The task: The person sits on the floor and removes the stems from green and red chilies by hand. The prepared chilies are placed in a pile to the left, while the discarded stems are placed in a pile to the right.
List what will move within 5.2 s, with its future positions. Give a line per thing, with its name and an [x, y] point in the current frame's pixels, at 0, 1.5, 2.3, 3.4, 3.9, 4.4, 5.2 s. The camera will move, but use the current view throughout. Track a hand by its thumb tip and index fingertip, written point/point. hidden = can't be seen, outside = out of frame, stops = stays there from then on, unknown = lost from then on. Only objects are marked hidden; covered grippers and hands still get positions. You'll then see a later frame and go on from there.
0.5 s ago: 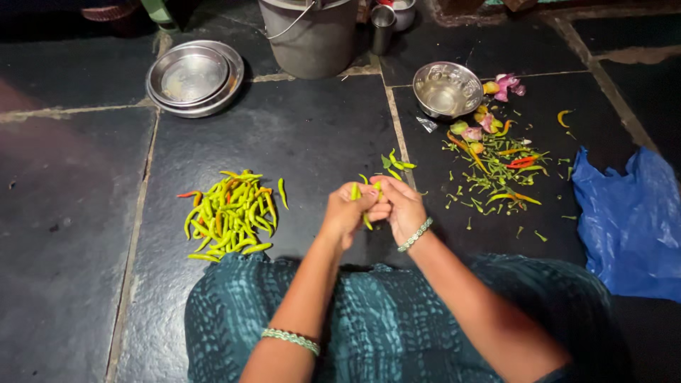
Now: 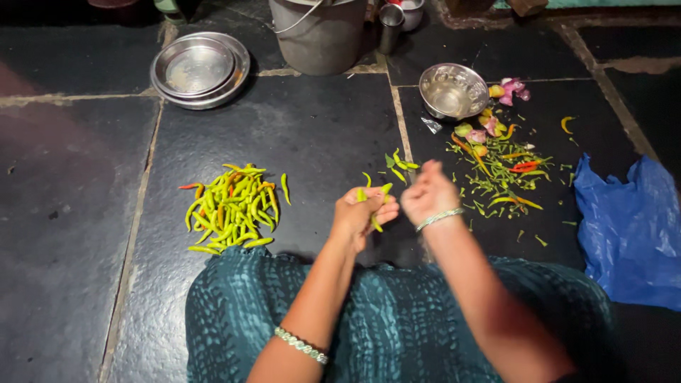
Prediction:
handful of green chilies: [372, 202] [363, 187] [341, 181] [352, 193] hidden hidden hidden
small bunch of green chilies: [401, 165] [401, 165] [401, 165] [401, 165] [401, 165] [401, 165] [380, 186]
left hand: [381, 194]/[382, 191] [366, 196]/[360, 177] [351, 182]/[348, 185] [369, 196]/[366, 200] [242, 176]/[242, 174] [227, 168]/[232, 172] [365, 184]/[359, 169]
right hand: [439, 162]/[432, 165] [372, 177]/[367, 179] [416, 174]/[421, 165] [375, 186]/[370, 191] [433, 177]/[433, 177] [432, 182]/[437, 174] [393, 175]/[393, 174]

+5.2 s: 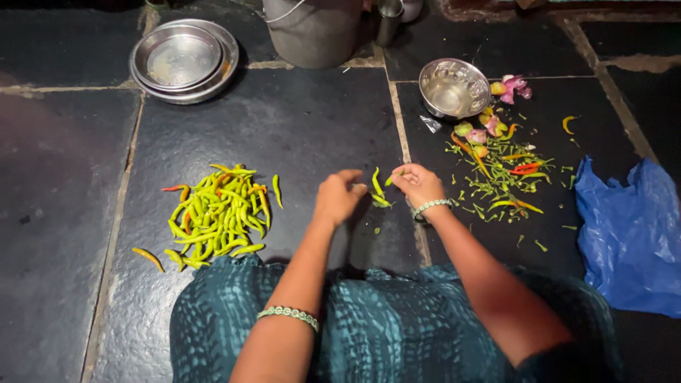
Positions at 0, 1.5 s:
left hand: [365, 187]/[358, 170] [387, 187]/[391, 196]

